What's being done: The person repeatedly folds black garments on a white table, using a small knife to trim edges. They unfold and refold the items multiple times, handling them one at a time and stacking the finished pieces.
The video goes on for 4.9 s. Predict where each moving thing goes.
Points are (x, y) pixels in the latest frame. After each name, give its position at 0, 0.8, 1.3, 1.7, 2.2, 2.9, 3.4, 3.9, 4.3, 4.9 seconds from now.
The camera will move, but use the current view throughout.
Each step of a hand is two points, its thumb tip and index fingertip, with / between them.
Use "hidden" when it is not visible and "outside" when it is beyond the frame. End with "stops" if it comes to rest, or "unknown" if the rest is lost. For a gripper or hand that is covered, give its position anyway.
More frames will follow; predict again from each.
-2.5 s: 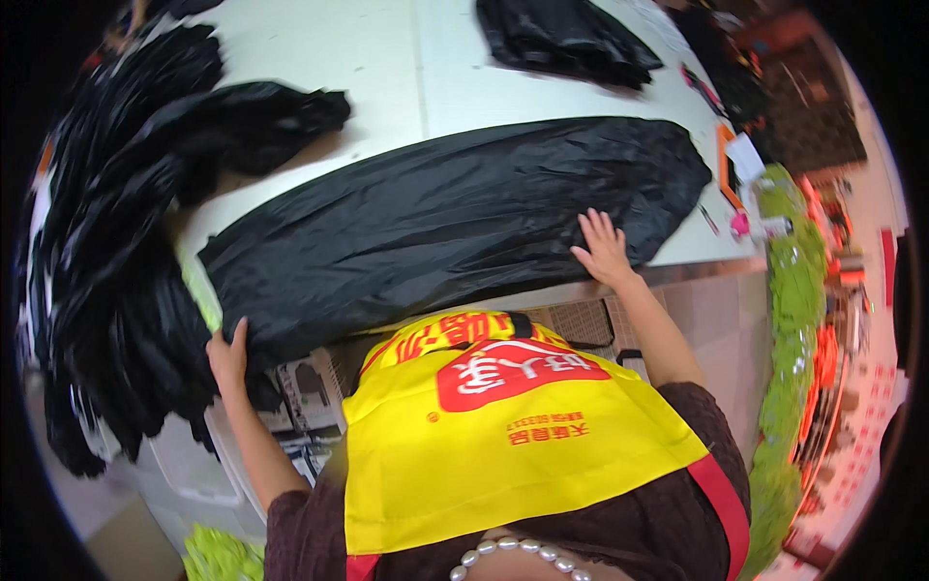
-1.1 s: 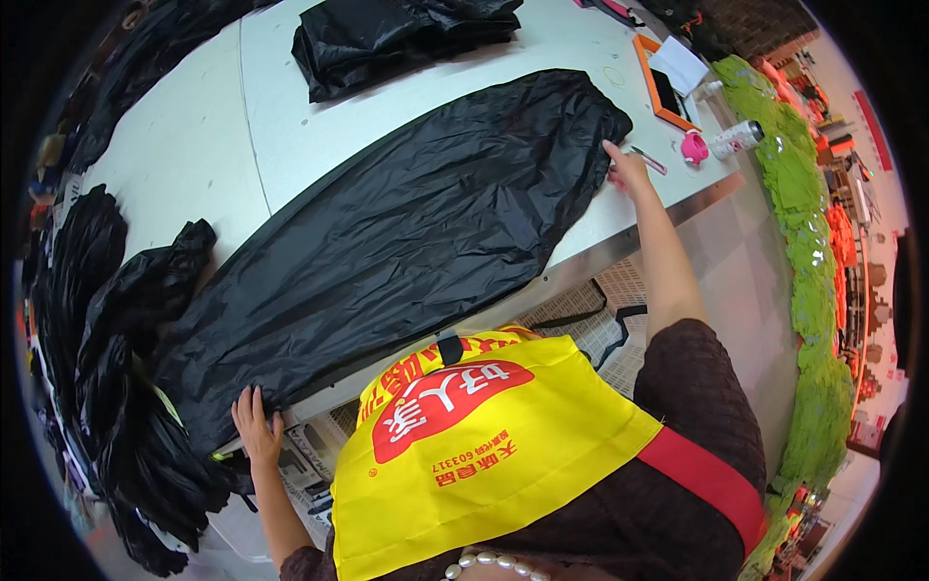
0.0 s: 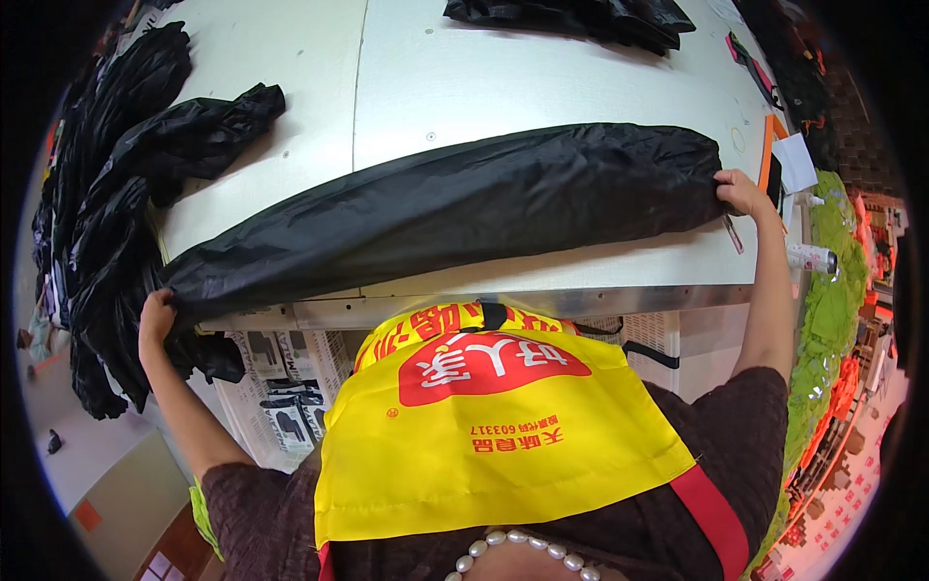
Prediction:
black pants: (450, 206) (407, 153) (374, 165) (408, 199) (433, 179) (618, 141) (667, 154) (621, 170) (608, 166) (529, 180)
left hand: (176, 307)/(179, 300) (193, 274)/(176, 276) (185, 277)/(168, 294) (213, 281)/(219, 290) (85, 223)/(84, 207) (634, 206)/(651, 173) (435, 152)/(424, 130) (395, 175)/(381, 181) (395, 173)/(377, 143) (368, 220)/(338, 213)
right hand: (720, 197)/(715, 196) (682, 152)/(694, 139) (673, 138)/(686, 124) (427, 222)/(423, 180) (394, 279)/(378, 213) (412, 291)/(403, 259) (692, 161)/(709, 172) (691, 155)/(700, 171) (666, 148)/(686, 130) (581, 152)/(585, 122)

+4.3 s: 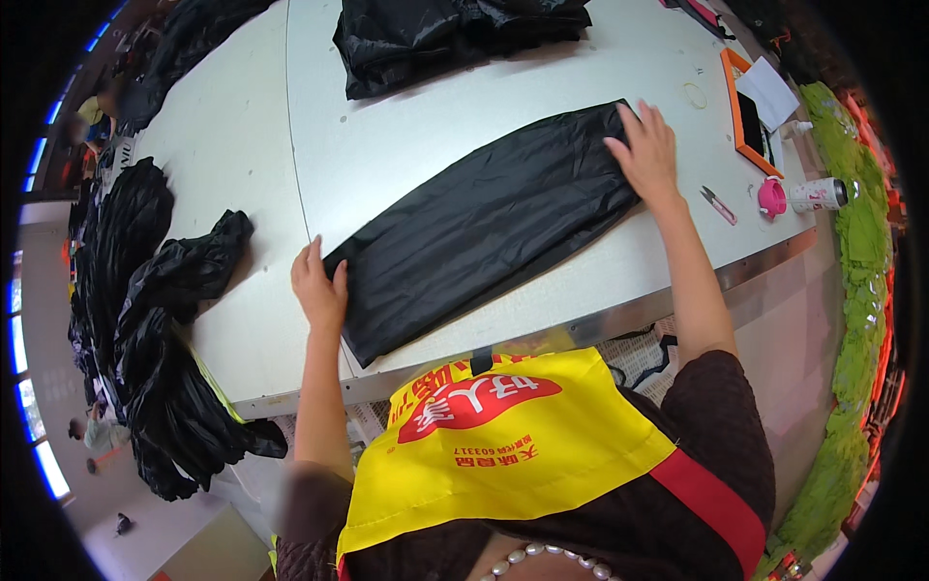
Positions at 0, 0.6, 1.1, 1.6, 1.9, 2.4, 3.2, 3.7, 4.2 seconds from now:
black pants: (486, 225) (475, 229) (462, 214) (511, 182) (493, 187) (484, 184) (387, 40) (388, 15) (418, 17)
left hand: (352, 262)/(328, 240) (347, 305)/(324, 303) (367, 212)/(363, 170) (508, 226)/(481, 181) (488, 229)/(448, 191) (499, 223)/(451, 191) (352, 316)/(312, 313) (357, 313)/(323, 307) (277, 284)/(244, 272)
right hand: (612, 141)/(628, 112) (503, 191)/(504, 155) (467, 202)/(442, 198) (439, 247)/(443, 206) (426, 253)/(422, 221) (586, 150)/(593, 149) (459, 5)/(434, 4) (410, 21)/(415, 39) (440, 316)/(438, 316)

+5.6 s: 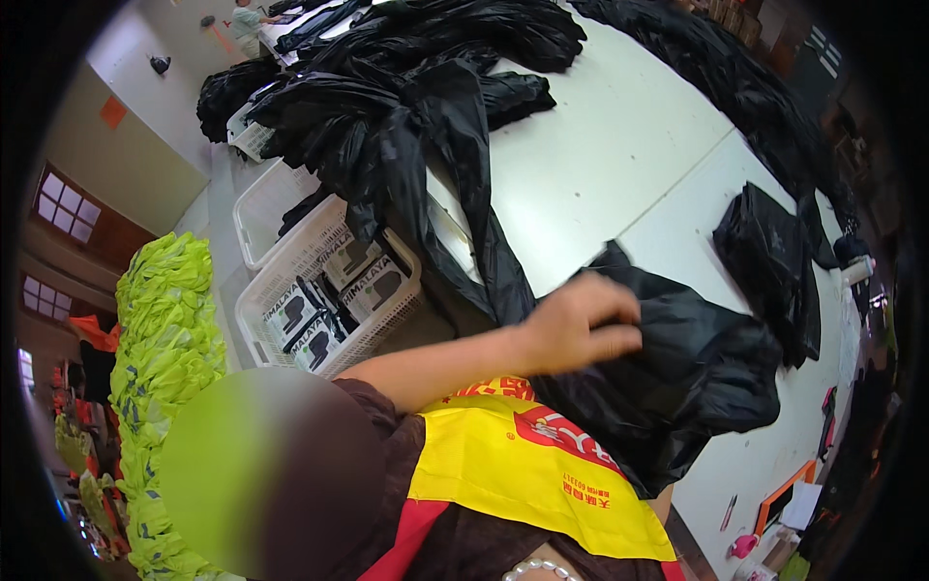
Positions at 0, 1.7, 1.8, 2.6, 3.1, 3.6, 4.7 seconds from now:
black pants: (595, 356) (441, 284) (443, 291) (454, 337) (452, 343) (421, 327) (433, 399)
left hand: (631, 354)/(632, 314) (451, 386)/(455, 328) (449, 392)/(456, 336) (343, 359)/(319, 328) (361, 371)/(335, 354) (315, 322)/(311, 312) (322, 385)/(327, 377)
right hand: (649, 413)/(645, 382) (494, 320)/(491, 317) (497, 321)/(494, 318) (540, 320)/(539, 307) (495, 391)/(502, 372) (493, 384)/(499, 376) (578, 432)/(563, 402)

